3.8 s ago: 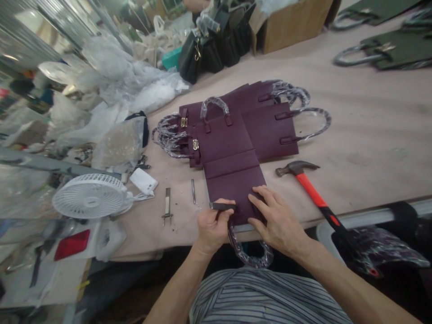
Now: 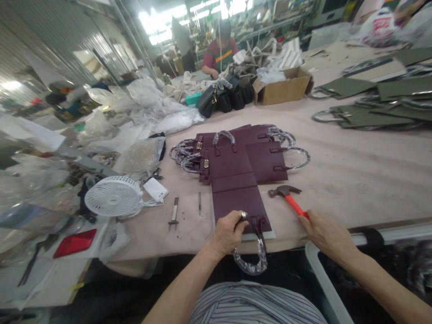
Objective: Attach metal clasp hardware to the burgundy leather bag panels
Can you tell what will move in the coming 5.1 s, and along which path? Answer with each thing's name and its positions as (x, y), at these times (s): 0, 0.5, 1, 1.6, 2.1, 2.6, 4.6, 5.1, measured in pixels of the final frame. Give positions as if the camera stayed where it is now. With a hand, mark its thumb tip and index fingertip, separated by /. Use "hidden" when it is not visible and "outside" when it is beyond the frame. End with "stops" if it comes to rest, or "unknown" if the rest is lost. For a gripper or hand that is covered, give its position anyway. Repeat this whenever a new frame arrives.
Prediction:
claw hammer with red and black handle: (299, 210) (299, 215) (299, 215) (299, 215) (298, 211) (299, 214) (318, 226) (318, 226)
burgundy leather bag panel: (234, 184) (234, 184) (234, 184) (234, 184) (234, 184) (234, 184) (234, 184) (281, 229)
dark flat metal punch: (242, 217) (204, 198) (187, 200) (189, 208) stops
thin round metal punch: (200, 202) (200, 202) (200, 202) (228, 203) (232, 212) (233, 214) hidden hidden
left hand: (244, 221)/(247, 217) (209, 196)/(209, 196) (201, 201)/(198, 204) (230, 203)/(230, 205) (233, 213)/(237, 215) (234, 214)/(238, 216) unknown
right hand: (299, 214)/(302, 220) (254, 225)/(249, 213) (253, 223)/(250, 211) (253, 224)/(249, 212) (295, 214)/(295, 211) (298, 219)/(299, 214) (318, 218)/(314, 202) (322, 307)/(320, 292)

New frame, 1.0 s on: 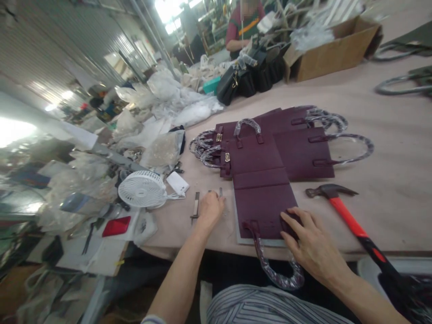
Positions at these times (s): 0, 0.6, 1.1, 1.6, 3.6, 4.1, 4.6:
claw hammer with red and black handle: (351, 223) (351, 223) (350, 221) (351, 224) (391, 249) stops
burgundy leather bag panel: (261, 180) (261, 180) (261, 180) (261, 180) (261, 180) (324, 242) outside
thin round metal punch: (221, 192) (254, 205) (258, 215) (260, 217) hidden hidden hidden
left hand: (222, 199)/(219, 201) (256, 205)/(255, 207) (260, 216)/(264, 219) (261, 217)/(266, 220) unknown
right hand: (285, 229)/(280, 215) (285, 230)/(279, 215) (346, 224)/(345, 219) (349, 230)/(350, 223) (388, 235)/(381, 213) outside unknown

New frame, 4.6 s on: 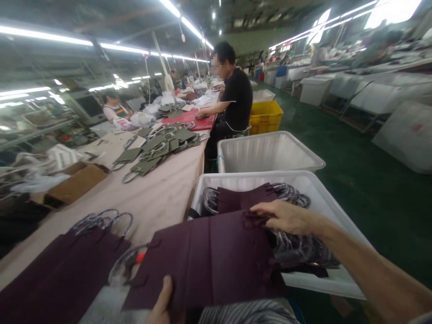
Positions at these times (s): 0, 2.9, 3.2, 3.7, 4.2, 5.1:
burgundy leather bag panel: (64, 274) outside outside outside stops
left hand: (193, 260)/(188, 250) outside outside outside outside outside
right hand: (271, 224)/(248, 214) outside/(38, 306) (63, 312)/(68, 283) outside/(103, 307) (108, 322)/(104, 304) outside

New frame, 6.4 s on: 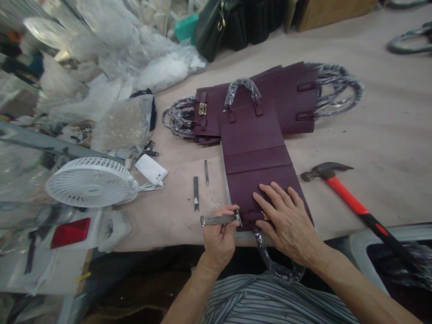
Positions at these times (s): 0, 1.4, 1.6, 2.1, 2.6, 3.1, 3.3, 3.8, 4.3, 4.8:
claw hammer with red and black handle: (355, 203) (352, 200) (350, 203) hidden (403, 198) (361, 192) (368, 203) stops
silver two-pronged punch: (220, 220) (235, 220) (238, 219) (246, 216) (248, 219) (247, 222) (247, 222) (225, 210) (278, 203) (287, 205)
left hand: (235, 219)/(236, 216) (244, 220)/(247, 218) (245, 220)/(248, 217) (248, 221)/(253, 219) (248, 221)/(253, 221) (247, 222)/(253, 218) (249, 222)/(253, 216) (245, 211)/(240, 206) (292, 211)/(289, 206) (296, 211)/(296, 207)
right hand: (260, 216)/(253, 195) (348, 203)/(356, 200) (349, 207)/(352, 206) outside/(420, 258) unknown

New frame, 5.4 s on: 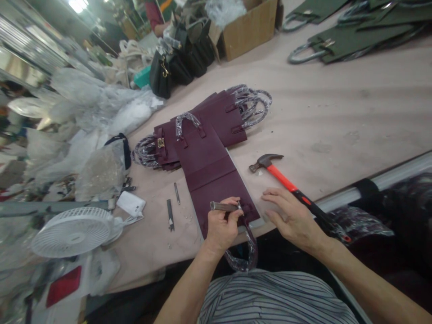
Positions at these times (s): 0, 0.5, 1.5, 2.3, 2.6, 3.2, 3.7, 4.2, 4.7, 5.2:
claw hammer with red and black handle: (289, 185) (288, 185) (295, 188) (309, 195) (316, 198) (285, 181) stops
silver two-pronged punch: (225, 207) (229, 208) (236, 203) (244, 205) (243, 207) (203, 197) (180, 210) (177, 221) stops
left hand: (238, 209)/(239, 207) (240, 210)/(241, 207) (244, 210)/(246, 207) (246, 211)/(249, 210) (245, 211)/(249, 209) (213, 198)/(217, 197) (196, 221)/(195, 220) (211, 231)/(214, 230) (193, 230)/(202, 221) (169, 217)/(165, 220)
right hand: (270, 208)/(263, 199) (295, 195)/(296, 191) (289, 193)/(290, 206) unknown

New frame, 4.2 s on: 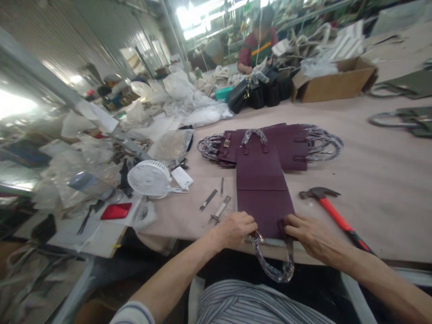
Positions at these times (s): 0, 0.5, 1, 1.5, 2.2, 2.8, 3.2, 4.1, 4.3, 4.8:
claw hammer with red and black handle: (339, 219) (339, 219) (339, 219) (339, 219) (339, 219) (339, 219) (339, 219) (340, 222) (335, 224) (330, 238)
dark flat metal punch: (209, 200) (209, 200) (209, 196) (222, 200) (252, 220) (250, 220) (252, 219) (260, 222) (261, 222) (263, 220)
left hand: (250, 230)/(251, 231) (235, 221)/(245, 217) (208, 203)/(205, 203) (227, 202)/(224, 197) (257, 222)/(258, 219) (256, 222)/(258, 219) (257, 221)/(259, 220) (263, 224)/(267, 222) stops
right hand: (292, 230)/(286, 237) (294, 231)/(280, 221) (287, 226)/(277, 220) (288, 226)/(278, 220) (311, 233)/(304, 226) (315, 237)/(308, 230) (315, 237)/(308, 232) (342, 232)/(345, 230) (334, 234)/(341, 235) (338, 248)/(345, 260)

